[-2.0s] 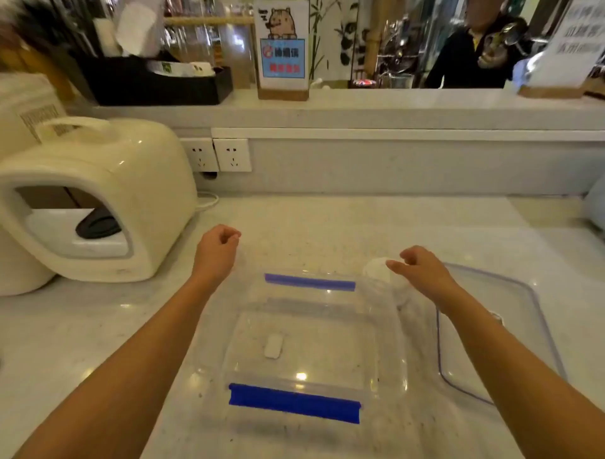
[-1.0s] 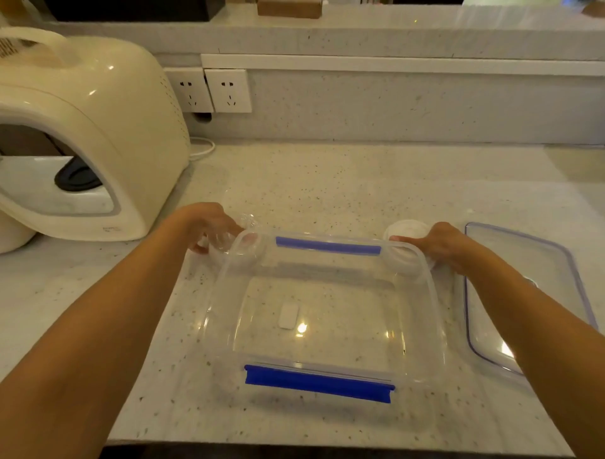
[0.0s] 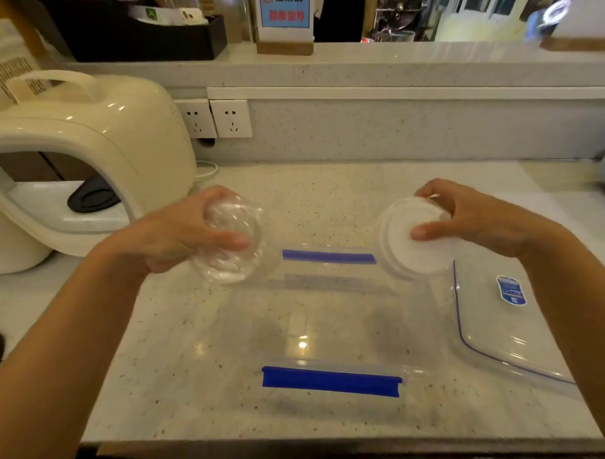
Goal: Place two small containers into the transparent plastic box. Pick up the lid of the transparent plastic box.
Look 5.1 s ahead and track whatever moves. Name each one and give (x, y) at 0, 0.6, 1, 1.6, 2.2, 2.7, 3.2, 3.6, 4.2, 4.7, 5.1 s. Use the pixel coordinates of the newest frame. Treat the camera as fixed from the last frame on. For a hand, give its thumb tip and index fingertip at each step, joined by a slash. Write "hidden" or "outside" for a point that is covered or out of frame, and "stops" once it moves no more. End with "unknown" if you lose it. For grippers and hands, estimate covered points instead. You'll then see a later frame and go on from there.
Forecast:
small clear round container: (230, 241) (295, 313) (296, 317) (291, 313) (286, 311) (286, 308) (287, 305) stops
small white round container: (418, 238) (368, 324) (366, 325) (373, 318) (371, 313) (371, 314) (370, 314) (375, 313) stops
clear blue-rimmed box lid: (515, 301) (515, 301) (515, 301) (515, 301) (515, 301) (515, 301) (515, 301) (515, 301) (510, 299) (544, 294) (537, 217)
left hand: (244, 249)/(252, 204) (320, 317)/(310, 289) (322, 328)/(325, 284) (307, 336)/(315, 297) (293, 330)/(306, 292) (292, 310)/(296, 297) (293, 313)/(294, 299) (382, 284)/(384, 282) (538, 314)/(506, 309) (503, 323)/(499, 309) (517, 227)/(519, 230)
right hand: (412, 238)/(406, 207) (350, 317)/(343, 290) (349, 339)/(335, 289) (366, 340)/(344, 281) (366, 333)/(349, 278) (368, 326)/(364, 297) (362, 326)/(365, 300) (412, 288)/(412, 270) (552, 336)/(565, 338) outside outside

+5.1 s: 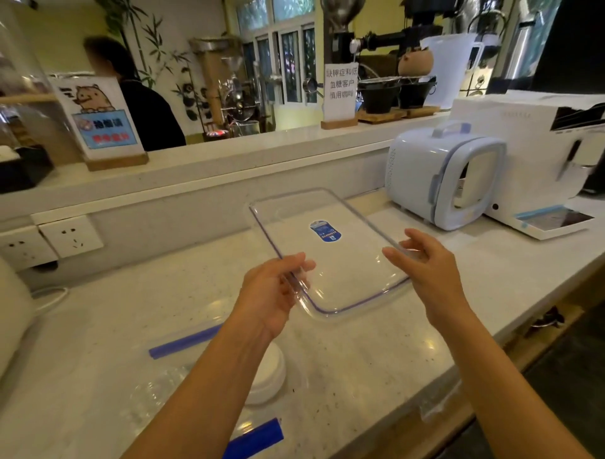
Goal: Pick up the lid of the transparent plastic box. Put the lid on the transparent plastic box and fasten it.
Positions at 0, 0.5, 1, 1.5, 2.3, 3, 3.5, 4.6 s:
clear blue-rimmed box lid: (329, 244) (230, 236) (182, 314) (188, 344) (207, 371) (216, 368) (221, 369) (213, 368)
left hand: (305, 258)/(306, 260) (270, 290)/(270, 280) outside/(43, 344) (91, 404)/(76, 375) (107, 427)/(81, 399) (168, 378)/(153, 338) (169, 377)/(152, 337) outside/(198, 410)
right hand: (385, 244)/(402, 225) (302, 260)/(331, 230) (267, 306)/(278, 268) (255, 326)/(263, 301) (273, 350)/(289, 321) (253, 312)/(257, 300) (205, 308)/(229, 319) (178, 327)/(201, 321)

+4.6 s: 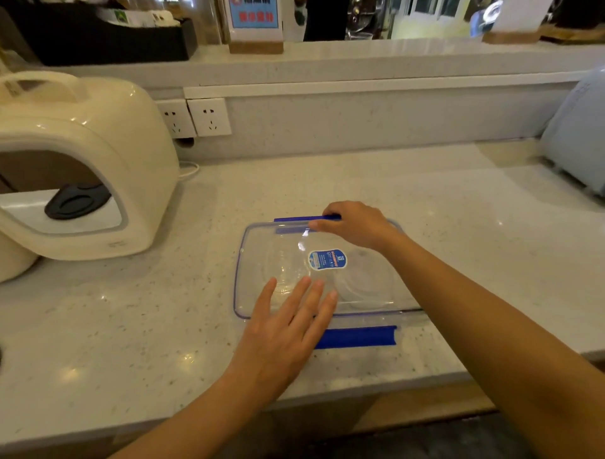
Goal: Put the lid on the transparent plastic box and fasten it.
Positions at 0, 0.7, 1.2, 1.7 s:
left hand: (306, 354)/(324, 294) (354, 331)/(367, 284) (354, 326)/(369, 285) (354, 327)/(367, 282)

